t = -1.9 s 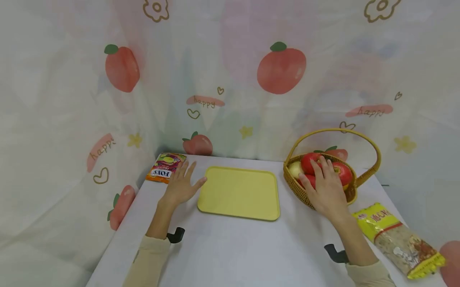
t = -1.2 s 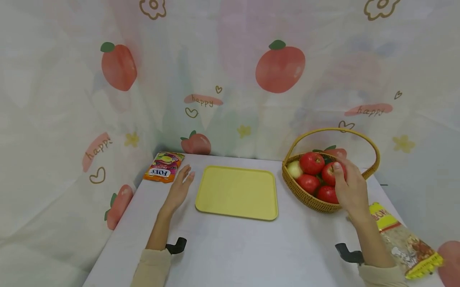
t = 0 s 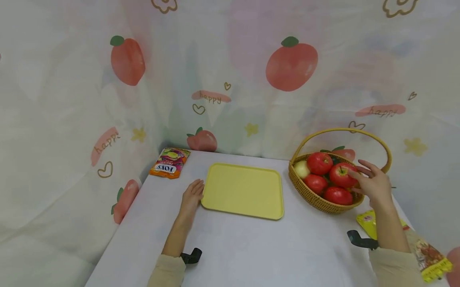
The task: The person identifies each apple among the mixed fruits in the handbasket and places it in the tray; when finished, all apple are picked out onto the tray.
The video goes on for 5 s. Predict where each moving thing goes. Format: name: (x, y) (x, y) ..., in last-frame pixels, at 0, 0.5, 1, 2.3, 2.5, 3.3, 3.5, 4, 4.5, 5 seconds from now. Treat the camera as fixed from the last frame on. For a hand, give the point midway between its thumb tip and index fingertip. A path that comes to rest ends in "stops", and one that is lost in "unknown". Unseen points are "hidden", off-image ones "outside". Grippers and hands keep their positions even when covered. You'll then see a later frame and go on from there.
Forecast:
red apple: (343, 175) (344, 175) (346, 175) (319, 163) (310, 163) (285, 162) (278, 163) (258, 164) (248, 165) (239, 165)
right hand: (359, 164) (359, 164) (362, 165) (335, 154) (328, 154) (300, 152) (292, 153) (273, 155) (262, 156) (252, 156)

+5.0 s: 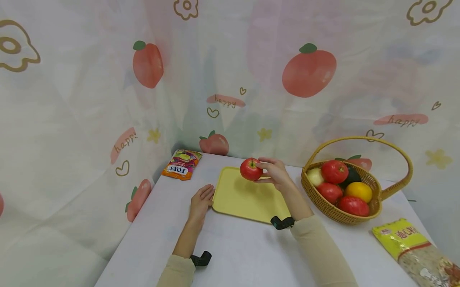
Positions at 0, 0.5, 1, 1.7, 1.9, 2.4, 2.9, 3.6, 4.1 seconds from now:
red apple: (252, 169) (243, 169) (237, 171) (233, 174) stops
right hand: (265, 161) (256, 161) (252, 163) (245, 165) (246, 166) (254, 160) (275, 153) (315, 154) (344, 156)

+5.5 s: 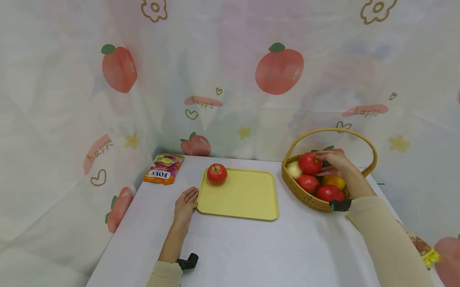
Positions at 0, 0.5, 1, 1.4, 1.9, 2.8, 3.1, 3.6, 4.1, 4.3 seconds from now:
red apple: (310, 163) (309, 163) (314, 162) (316, 159) (311, 161) (289, 164) (279, 164) (266, 163) (257, 163) (253, 164)
right hand: (324, 154) (323, 155) (328, 155) (329, 153) (326, 154) (303, 155) (293, 156) (279, 155) (269, 156) (266, 157)

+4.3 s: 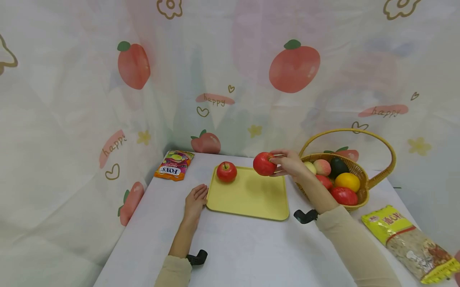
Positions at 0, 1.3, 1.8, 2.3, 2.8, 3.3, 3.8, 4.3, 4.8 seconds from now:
red apple: (264, 163) (254, 173) stops
right hand: (277, 156) (266, 166) (264, 166) (271, 163) (287, 154) (309, 155) (337, 161) (354, 169) (357, 174)

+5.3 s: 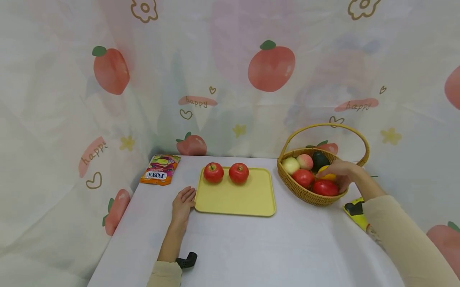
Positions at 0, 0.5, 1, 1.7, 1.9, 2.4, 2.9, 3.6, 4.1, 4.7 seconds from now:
large red apple: (326, 187) (326, 188) (327, 186) (325, 174) (317, 170) (300, 165) (288, 165) (269, 166) (253, 170) (242, 173)
right hand: (330, 175) (330, 178) (334, 175) (334, 160) (329, 155) (314, 151) (303, 153) (282, 157) (266, 162) (254, 164)

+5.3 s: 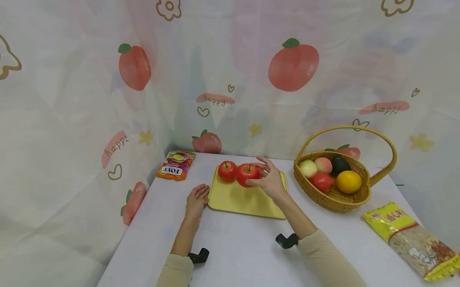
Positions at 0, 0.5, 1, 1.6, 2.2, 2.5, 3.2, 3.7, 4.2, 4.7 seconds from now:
large red apple: (249, 175) (239, 178) (229, 184) (223, 190) stops
right hand: (260, 168) (249, 171) (239, 177) (232, 183) (234, 183) (240, 178) (257, 171) (275, 164) (290, 161) (310, 160)

